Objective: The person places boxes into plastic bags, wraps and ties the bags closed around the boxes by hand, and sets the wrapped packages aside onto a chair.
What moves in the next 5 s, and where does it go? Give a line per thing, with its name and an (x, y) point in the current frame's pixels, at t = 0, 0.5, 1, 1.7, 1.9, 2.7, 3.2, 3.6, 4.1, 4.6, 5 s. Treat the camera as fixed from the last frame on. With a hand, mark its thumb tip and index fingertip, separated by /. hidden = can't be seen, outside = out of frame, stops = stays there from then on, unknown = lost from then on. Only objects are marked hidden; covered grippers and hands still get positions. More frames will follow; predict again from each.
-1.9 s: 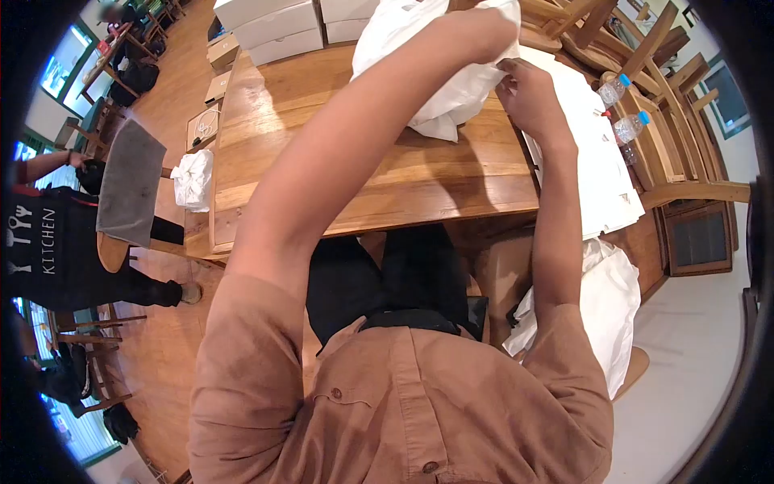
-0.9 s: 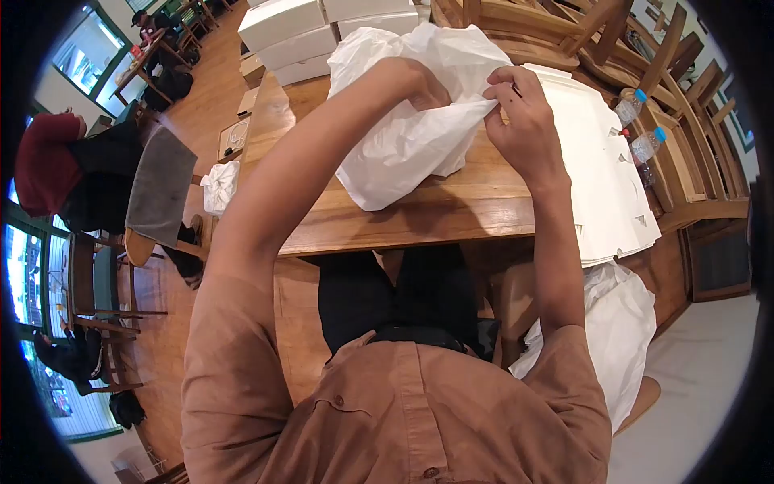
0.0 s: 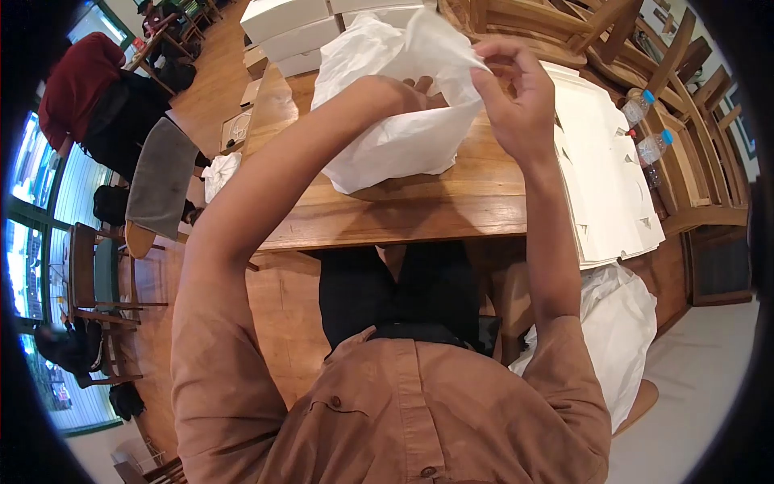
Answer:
white plastic bag with a box inside: (393, 127) (388, 135) (378, 127) (371, 105) (375, 102) (376, 100) (380, 105) (370, 111) (366, 106) (373, 109) (372, 112)
left hand: (431, 107)/(446, 76) (398, 144)/(417, 101) (407, 131)/(425, 111) (401, 92)/(404, 73) (399, 112)/(403, 73) (399, 107)/(404, 68) (414, 102)/(418, 70) (369, 82)/(385, 61) (353, 55)/(303, 22) (341, 78)/(326, 47) (309, 55)/(304, 51)
right hand: (469, 72)/(482, 43) (501, 130)/(502, 100) (481, 75)/(484, 57) (443, 10)/outside (451, 8)/outside (455, 40)/(447, 47) (427, 87)/(415, 92) (431, 94)/(427, 91) (368, 16)/(377, 17) (367, 102)/(349, 75) (350, 87)/(349, 68)

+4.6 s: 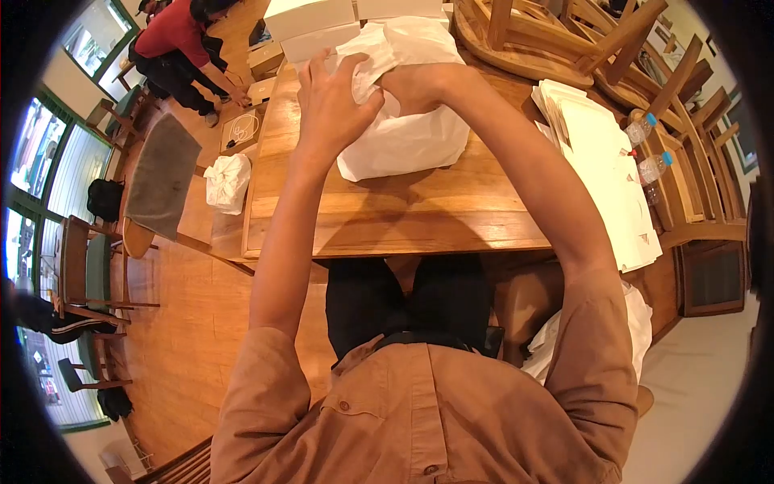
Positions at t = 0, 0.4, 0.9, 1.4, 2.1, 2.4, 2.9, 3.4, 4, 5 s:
white plastic bag with a box inside: (405, 121) (405, 124) (397, 122) (402, 108) (408, 108) (411, 107) (420, 117) (424, 117) (408, 117) (407, 122)
left hand: (377, 86)/(364, 53) (356, 60)/(348, 55) (343, 69)/(334, 61) (325, 114)/(341, 113) (345, 101)/(347, 101) (378, 94)/(360, 79) (369, 91)/(357, 63) (370, 71)/(356, 53) (343, 60)/(329, 53) (393, 68)/(391, 63)
right hand: (398, 113)/(380, 84) (380, 96)/(379, 76) (367, 89)/(366, 66) (389, 102)/(386, 80) (394, 109)/(390, 88) (396, 111)/(392, 89) (451, 103)/(483, 48) (473, 45)/(466, 40) (421, 135)/(444, 48) (432, 103)/(432, 85)

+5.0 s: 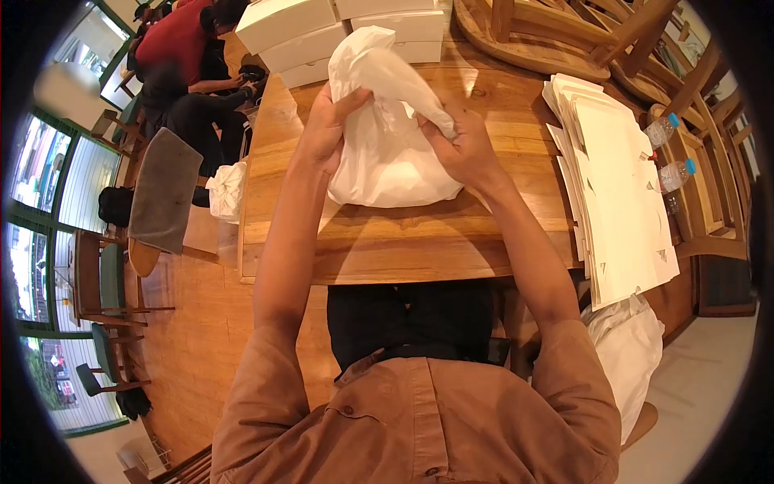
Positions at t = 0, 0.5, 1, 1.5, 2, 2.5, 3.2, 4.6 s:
white plastic bag with a box inside: (393, 143) (395, 154) (396, 153) (390, 156) (391, 161) (383, 160) (387, 160) (398, 153)
left hand: (371, 82)/(371, 73) (399, 111)/(403, 84) (387, 76)/(398, 87) (394, 106)/(402, 93) (383, 88)/(397, 86) (372, 86)/(385, 102) (403, 150)/(386, 132) (405, 146)/(404, 136)
right hand: (420, 119)/(420, 96) (415, 120)/(415, 103) (407, 124)/(416, 99) (404, 103)/(418, 59) (432, 99)/(419, 78) (399, 146)/(388, 136) (404, 144)/(400, 91) (421, 113)/(410, 104)

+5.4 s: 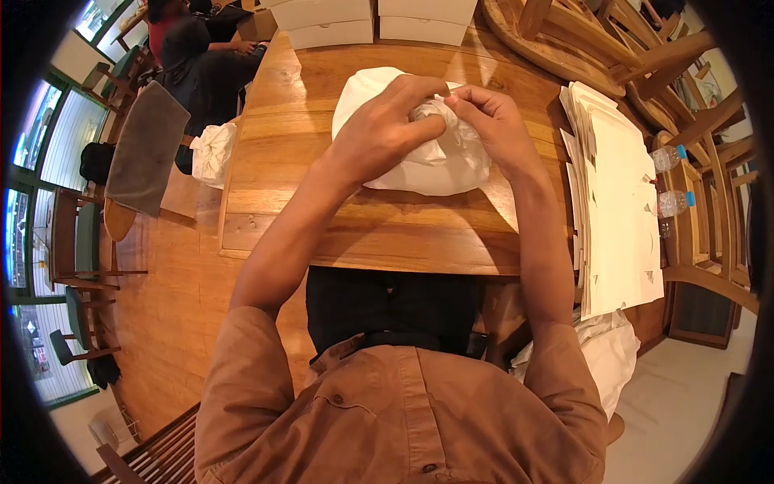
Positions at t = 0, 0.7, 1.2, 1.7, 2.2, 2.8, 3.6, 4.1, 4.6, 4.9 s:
white plastic bag with a box inside: (414, 133) (413, 133) (411, 130) (418, 129) (418, 126) (414, 131) (405, 121) (395, 127) (377, 128) (341, 135)
left hand: (425, 128)/(429, 121) (420, 151)/(418, 138) (410, 182)/(400, 172) (425, 196)/(387, 185) (432, 147)/(417, 100) (410, 145)/(431, 123) (411, 137)/(400, 100) (276, 113)/(313, 107) (326, 132)/(316, 120) (270, 154)/(278, 137)
right hand: (446, 97)/(437, 99) (455, 84)/(448, 83) (463, 80)/(457, 81) (474, 73)/(469, 73) (477, 70)/(472, 62) (468, 78)/(468, 64) (465, 72)/(483, 69) (444, 84)/(452, 82) (456, 80)/(427, 72) (474, 77)/(442, 67)

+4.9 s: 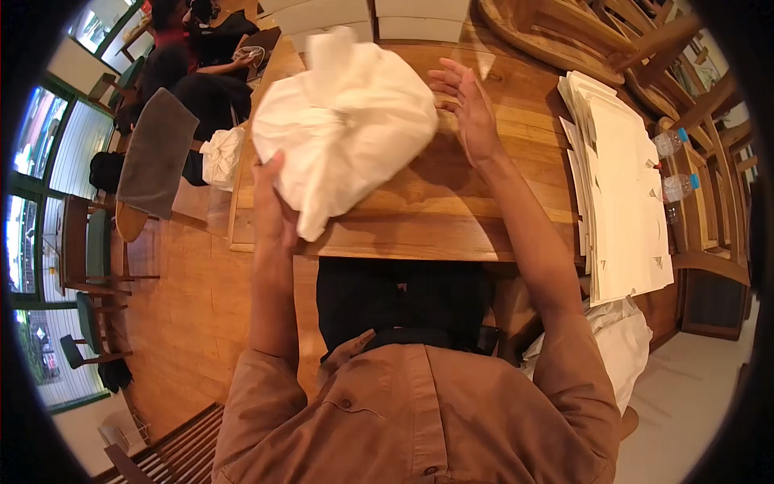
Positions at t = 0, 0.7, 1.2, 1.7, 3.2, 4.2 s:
white plastic bag with a box inside: (343, 127) (172, 193) (158, 229) (195, 220) (205, 213) (205, 213)
left hand: (277, 147)/(285, 133) (178, 212)/(182, 210) (172, 249)/(175, 243) (204, 231)/(203, 248) (329, 313)/(331, 317) (333, 140)/(325, 125)
right hand: (467, 66)/(437, 61) (422, 82)/(414, 79) outside/(158, 31) (213, 11)/(231, 6) outside (498, 19)/(484, 40)

